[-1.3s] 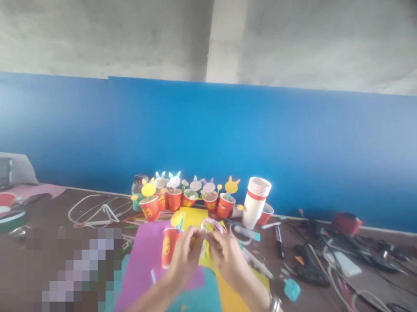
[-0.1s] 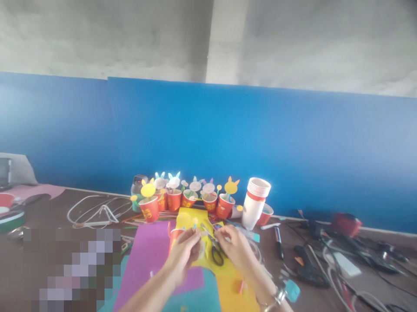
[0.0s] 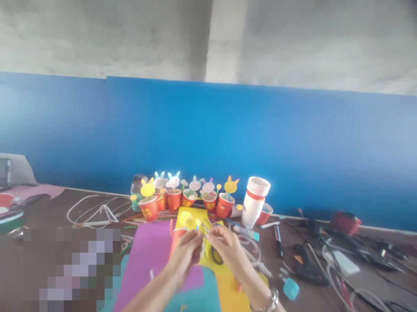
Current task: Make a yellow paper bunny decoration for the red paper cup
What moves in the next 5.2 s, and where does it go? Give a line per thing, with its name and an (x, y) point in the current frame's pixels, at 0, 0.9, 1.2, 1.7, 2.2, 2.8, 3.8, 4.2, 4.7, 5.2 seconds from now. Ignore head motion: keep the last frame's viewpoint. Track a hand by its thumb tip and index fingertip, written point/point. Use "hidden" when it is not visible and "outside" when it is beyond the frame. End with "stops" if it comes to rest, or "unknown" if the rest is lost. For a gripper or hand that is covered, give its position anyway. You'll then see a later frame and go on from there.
left hand: (206, 231)/(200, 242) (201, 228)/(208, 229) (202, 228)/(208, 230) (200, 227)/(205, 224) (208, 235)/(207, 237) (208, 235)/(204, 245) (202, 237)/(203, 246) (203, 238)/(203, 250) (204, 240)/(204, 250) (202, 235)/(200, 243)
right hand: (209, 232)/(208, 238) (209, 242)/(207, 250) (211, 242)/(206, 249) (211, 240)/(206, 246) (208, 237)/(207, 241) (208, 231)/(208, 242) (212, 236)/(206, 236) (212, 237)/(207, 244) (215, 232)/(213, 238) (217, 235)/(213, 231)

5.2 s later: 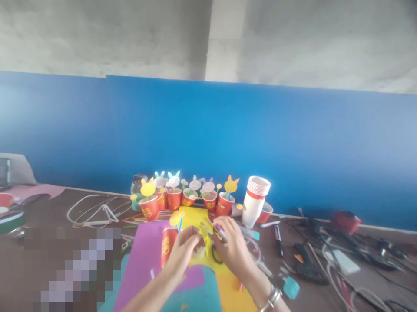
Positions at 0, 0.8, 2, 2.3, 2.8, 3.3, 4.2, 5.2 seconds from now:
red paper cup with straws and yellow bunny head: (168, 246) (172, 247) (210, 254) (211, 256) (213, 257) (213, 259) (213, 261) (201, 246)
small yellow paper circle: hidden (215, 227) hidden hidden hidden hidden hidden (219, 213)
left hand: (202, 235)/(201, 242) (172, 228)/(163, 236) (214, 264)/(206, 238) (215, 268)/(207, 242) (214, 269)/(208, 243) (214, 270)/(210, 244) (212, 271)/(211, 246) (212, 237)/(202, 224)
right hand: (217, 234)/(213, 230) (215, 228)/(219, 232) (215, 227)/(215, 231) (215, 228)/(214, 232) (214, 228)/(217, 236) (214, 228)/(217, 236) (215, 229)/(221, 234) (215, 222)/(215, 219)

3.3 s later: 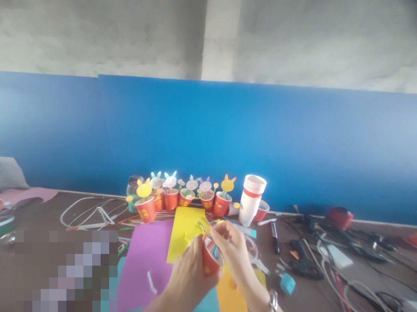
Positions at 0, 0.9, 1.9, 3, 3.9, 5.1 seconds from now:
red paper cup with straws and yellow bunny head: (210, 258) (210, 260) (198, 246) (187, 233) (187, 233) (191, 236)
small yellow paper circle: hidden hidden (216, 213) (199, 197) (201, 198) (211, 205)
left hand: (211, 269)/(207, 244) (209, 271)/(208, 246) (209, 237)/(199, 224) (196, 223)/(192, 210) (197, 223)/(192, 209) (199, 225)/(194, 212)
right hand: (211, 228)/(214, 236) (211, 229)/(218, 233) (212, 221)/(212, 218) (195, 261)/(195, 268) (196, 262)/(200, 266) (192, 260)/(195, 267)

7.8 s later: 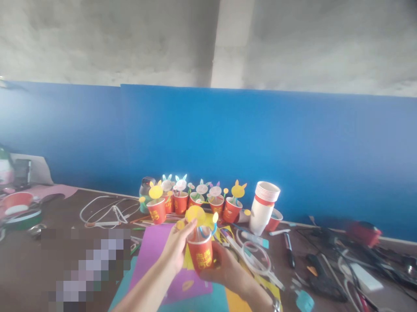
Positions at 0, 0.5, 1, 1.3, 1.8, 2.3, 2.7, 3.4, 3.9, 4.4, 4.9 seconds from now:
red paper cup with straws and yellow bunny head: (201, 254) (202, 253) (202, 251) (190, 245) (168, 260) (166, 261) (163, 259) (157, 253) stops
small yellow paper circle: (216, 218) (216, 216) (215, 214) (202, 207) (198, 240) (195, 249) hidden hidden hidden hidden hidden
yellow paper bunny ear: (188, 285) (188, 285) (188, 285) (188, 285) hidden hidden hidden (207, 245) (210, 241) (206, 236) (201, 232)
glue stick: (256, 240) (256, 240) (256, 240) (256, 240) (256, 240) (256, 240) (256, 240) (256, 240) (252, 239) (249, 239) (238, 240)
left hand: (199, 219)/(196, 221) (202, 220)/(200, 221) (200, 219)/(200, 218) (192, 217)/(187, 216) (187, 227)/(181, 227) (186, 228)/(178, 220) (187, 225)/(185, 214) (207, 251)/(208, 247) (211, 244)/(209, 248) (208, 237)/(205, 241) (202, 230)/(202, 234)
right hand: (201, 275)/(198, 253) (200, 274)/(198, 251) (200, 270)/(199, 249) (219, 236)/(217, 238) (197, 287)/(187, 287) (191, 288)/(186, 286) (189, 290)/(185, 286) (214, 248)/(210, 247) (253, 239)/(247, 233) (254, 240)/(252, 233) unknown

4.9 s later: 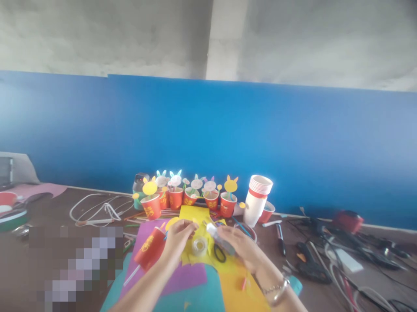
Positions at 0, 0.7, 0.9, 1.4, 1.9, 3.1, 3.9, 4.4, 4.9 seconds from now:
glue stick: (233, 232) (211, 235) (211, 235) (212, 236) (212, 233) (214, 234) (213, 232) (211, 235) (211, 235)
left hand: (197, 223)/(197, 228) (200, 226)/(199, 233) (199, 227)/(198, 234) (200, 229)/(199, 236) (195, 222)/(196, 226) (202, 228)/(201, 236) (200, 226)/(201, 230) stops

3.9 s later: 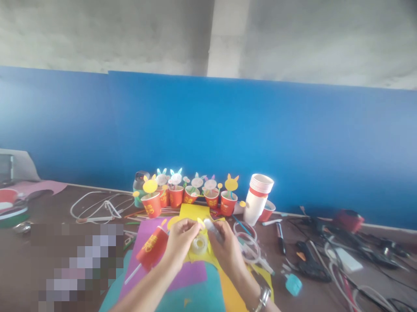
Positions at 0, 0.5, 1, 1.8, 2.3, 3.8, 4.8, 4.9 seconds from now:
yellow paper bunny ear: (201, 223) (197, 220) (198, 221) (197, 221) (201, 225) (203, 227) (209, 218) (207, 217)
glue stick: (214, 231) (211, 233) (212, 234) (229, 218) (234, 225) hidden hidden hidden
left hand: (200, 224)/(201, 229) (199, 222)/(199, 228) (200, 224)/(199, 230) (199, 222)/(200, 226) (201, 224)/(202, 229) (204, 226)/(204, 233) (168, 238)/(167, 227) (166, 241)/(167, 227)
right hand: (209, 229)/(211, 230) (208, 234)/(208, 232) (209, 236)/(209, 232) (227, 219)/(227, 212) (242, 228)/(238, 227) (234, 221)/(227, 215) (212, 215)/(211, 221) (210, 214)/(210, 219)

